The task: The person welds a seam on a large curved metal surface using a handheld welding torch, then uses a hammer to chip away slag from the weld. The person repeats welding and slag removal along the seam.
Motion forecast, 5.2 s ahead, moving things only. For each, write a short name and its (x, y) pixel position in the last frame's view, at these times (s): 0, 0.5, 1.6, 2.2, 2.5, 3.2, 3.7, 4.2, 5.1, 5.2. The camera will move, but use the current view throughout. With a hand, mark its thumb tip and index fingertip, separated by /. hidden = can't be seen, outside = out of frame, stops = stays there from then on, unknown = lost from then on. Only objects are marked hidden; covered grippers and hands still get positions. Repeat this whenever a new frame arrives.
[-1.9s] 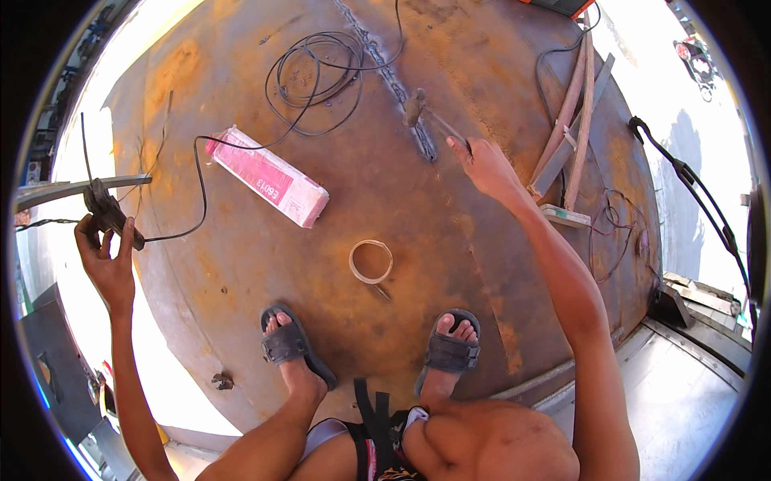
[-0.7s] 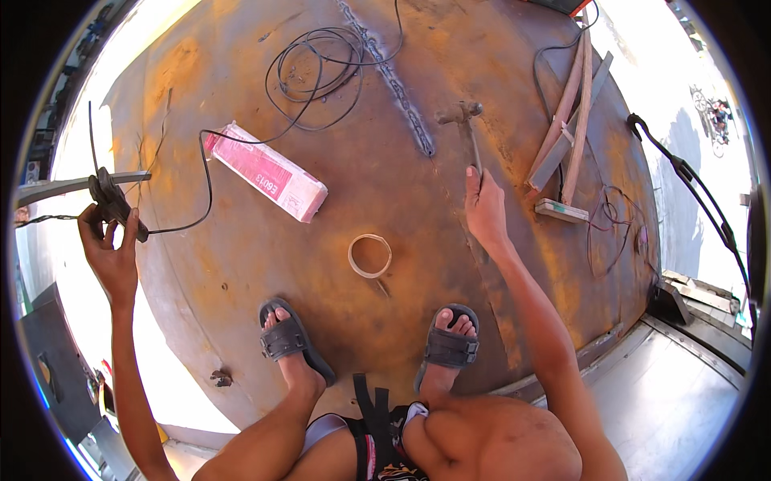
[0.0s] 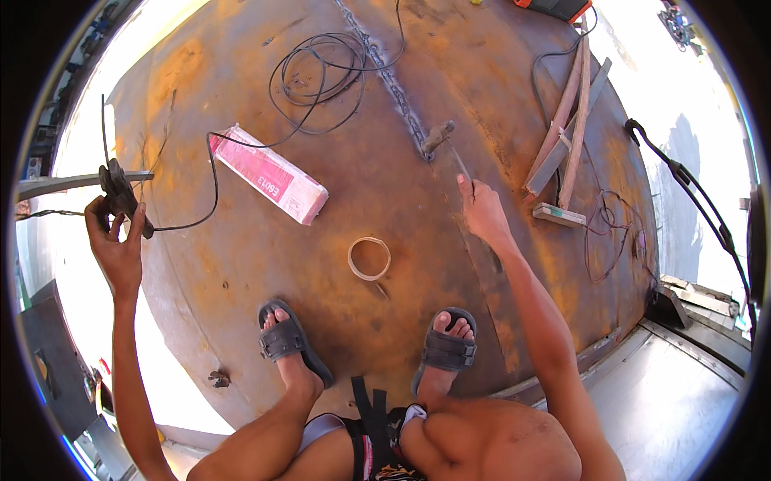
ball-peen hammer: (459, 162) (456, 159) (462, 185) (468, 189) (518, 123) (515, 215) (505, 246) (491, 263) (559, 266) (560, 262)
black welding electrode holder: (123, 195) (127, 191) (139, 176) (136, 179) (130, 188) (141, 173) (139, 177) (152, 164) (190, 146) (220, 147)
left hand: (137, 207)/(112, 194) (141, 205)/(117, 192) (150, 193)/(128, 180) (148, 195)/(127, 183) (143, 202)/(122, 189) (152, 187)/(133, 176) (154, 190)/(135, 178) (163, 179)/(145, 169) (207, 172)/(177, 150) (236, 175)/(203, 149)
right hand: (460, 179)/(469, 198) (460, 172)/(470, 193) (477, 202)/(490, 202) (476, 200)/(490, 203) (515, 178)/(509, 188) (496, 231)/(502, 223) (493, 265)/(504, 265) (500, 285)/(509, 288) (564, 279)/(574, 269) (568, 273)/(578, 261)

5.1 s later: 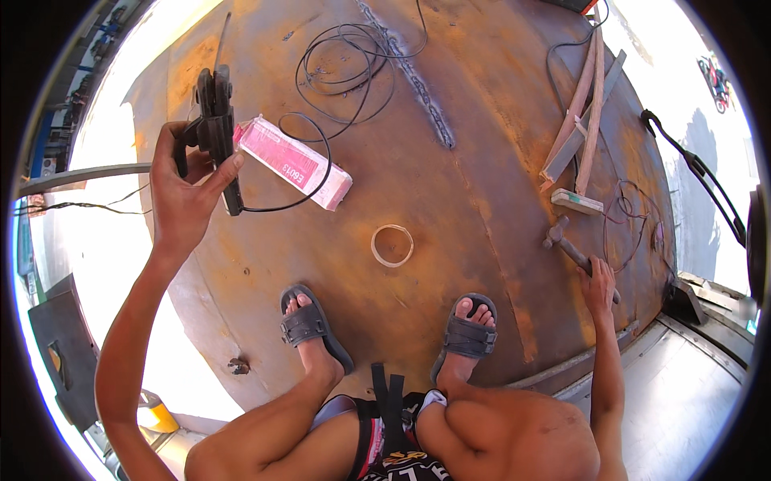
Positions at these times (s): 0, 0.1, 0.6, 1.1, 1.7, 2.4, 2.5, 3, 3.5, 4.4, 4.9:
black welding electrode holder: (218, 130) (248, 130) (398, 182) (530, 206) (548, 209) (568, 208) (562, 246) (555, 397) (564, 349) (626, 345) (460, 439)
coiled black welding cable: (342, 70) (342, 70) (342, 70) (342, 70) (346, 69) (308, 9) outside outside (652, 96) (689, 149) (692, 207)
left hand: (235, 154)/(205, 134) (264, 157)/(231, 132) (421, 213)/(377, 179) (386, 161)/(351, 132) (309, 59)/(302, 62) outside outside outside (634, 83)/(641, 71) (653, 127)/(655, 140) (637, 192)/(633, 216)
right hand: (581, 269)/(591, 259) (585, 262)/(595, 251) (434, 268)/(444, 200) (546, 202)/(519, 183) (569, 213)/(543, 198) (606, 215)/(561, 193) (601, 260)/(560, 230) (576, 425)/(565, 386) (582, 371)/(571, 335) (645, 365)/(622, 340) outside/(467, 432)

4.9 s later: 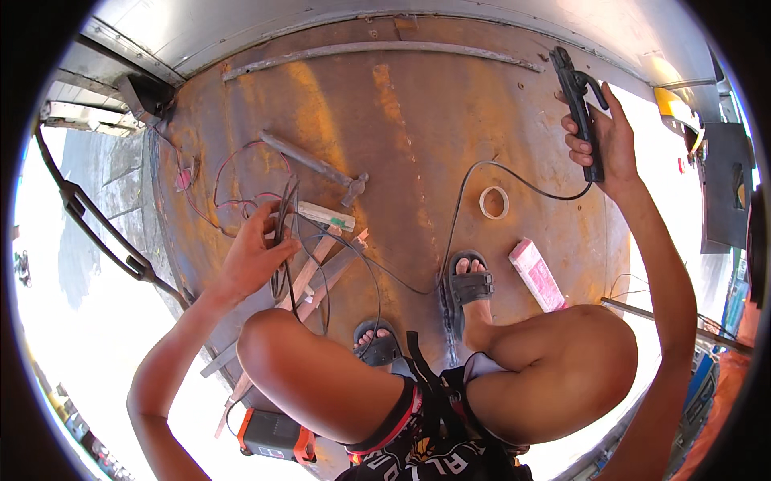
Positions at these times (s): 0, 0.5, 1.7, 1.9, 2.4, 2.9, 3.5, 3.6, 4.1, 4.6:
ball-peen hammer: (318, 165) (318, 165) (318, 165) (318, 165) (318, 165) (318, 165) (318, 165) (318, 165) (318, 165) (367, 96)
black welding electrode holder: (578, 111) (527, 117) (521, 127) (510, 129) (553, 178) (535, 174) (466, 92) (422, 62) (237, 102) (229, 110)
coiled black welding cable: (293, 247) (272, 245) stops
long gray metal bar: (383, 46) (383, 46) (389, 57) (405, 57) (492, 67) (511, 66) stops
small rusty metal scrap plate: (406, 26) (406, 26) (406, 26) (406, 26) (406, 26) (405, 22) (468, 38) stops
left hand: (293, 241)/(290, 210) (217, 239)/(214, 214) (354, 64)/(349, 56) (386, 63)/(381, 57) (504, 74)/(504, 64) (412, 34)/(396, 23) (433, 75)/(423, 92) (416, 77)/(408, 85) (249, 99)/(252, 102) (236, 110)/(238, 109)
right hand: (603, 82)/(561, 99) (547, 106)/(512, 111) (546, 124)/(514, 117) (538, 128)/(505, 120) (582, 183)/(553, 168) (561, 181)/(532, 165) (469, 91)/(459, 85) (415, 77)/(416, 69) (327, 110)/(309, 109) (381, 99)/(392, 91)

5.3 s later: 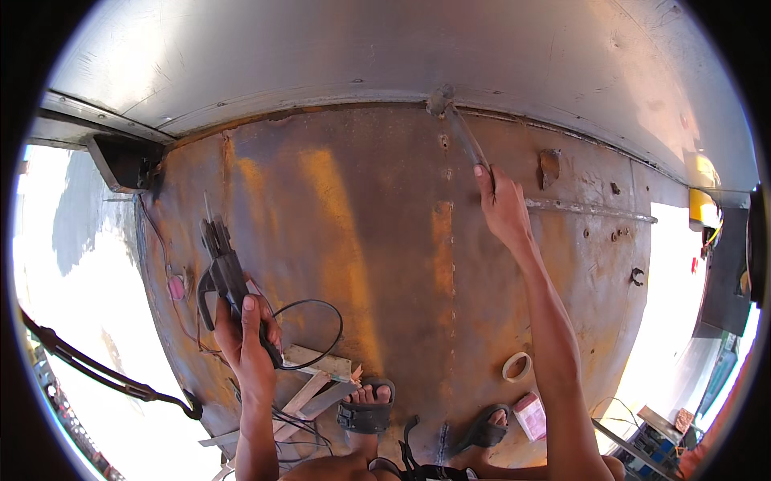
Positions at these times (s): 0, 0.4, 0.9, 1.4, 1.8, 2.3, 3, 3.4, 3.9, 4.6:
ball-peen hammer: (467, 137) (474, 140) (506, 124) (494, 128) (469, 154) (478, 148) (553, 287) stops
black welding electrode holder: (233, 285) (242, 279) (245, 280) (253, 276) (265, 281) (282, 280) (385, 291) (465, 264) (509, 222) (476, 162)
left hand: (244, 295)/(246, 279) (253, 288)/(255, 268) (258, 290)/(257, 268) (269, 290)/(266, 267) (281, 294)/(275, 268) (298, 295)/(293, 270) (396, 312)/(391, 303) (463, 279)/(460, 259) (465, 228)/(459, 212) (449, 241)/(446, 198)
right hand: (480, 166)/(491, 185) (483, 153)/(488, 172) (492, 162)/(490, 182) (488, 157)/(486, 180) (477, 171)/(479, 196) (489, 176)/(490, 205) (565, 300)/(579, 294) (479, 287)/(466, 276) (521, 220)/(501, 221) (447, 180)/(491, 157)

